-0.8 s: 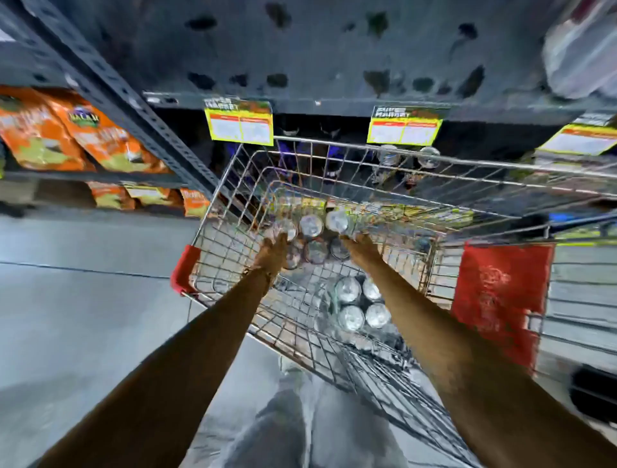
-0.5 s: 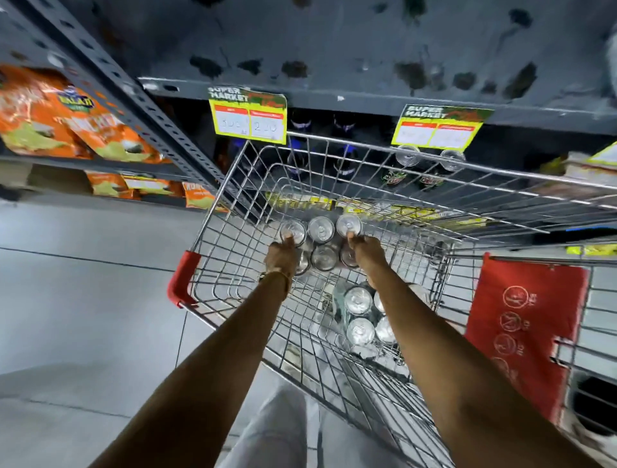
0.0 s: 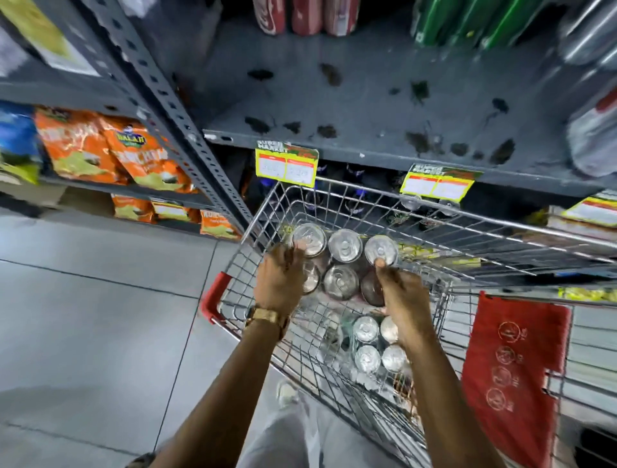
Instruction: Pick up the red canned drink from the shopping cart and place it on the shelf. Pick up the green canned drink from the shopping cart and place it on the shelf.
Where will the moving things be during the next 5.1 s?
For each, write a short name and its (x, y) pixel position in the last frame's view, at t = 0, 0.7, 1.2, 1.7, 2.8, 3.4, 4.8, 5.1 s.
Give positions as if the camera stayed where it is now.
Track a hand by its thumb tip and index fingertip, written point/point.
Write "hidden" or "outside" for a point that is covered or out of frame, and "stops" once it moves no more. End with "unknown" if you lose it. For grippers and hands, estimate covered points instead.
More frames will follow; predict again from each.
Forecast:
red Coca-Cola can six-pack: (342, 265) (310, 39) (293, 43) (282, 53) stops
green can six-pack: (379, 345) (379, 345) (379, 345) (379, 345) (399, 323) (549, 141) (508, 76) (506, 77)
left hand: (300, 245)/(298, 264) outside/(222, 36) outside/(222, 34) (324, 143)/(278, 98) (371, 295)/(357, 313) (479, 65)/(428, 103) (477, 23)/(450, 60) (484, 20)/(453, 60)
right hand: (379, 257)/(372, 279) outside/(405, 29) outside (354, 125)/(378, 89) (426, 320)/(423, 325) (612, 133)/(586, 181) (609, 29)/(579, 63) (611, 20)/(581, 53)

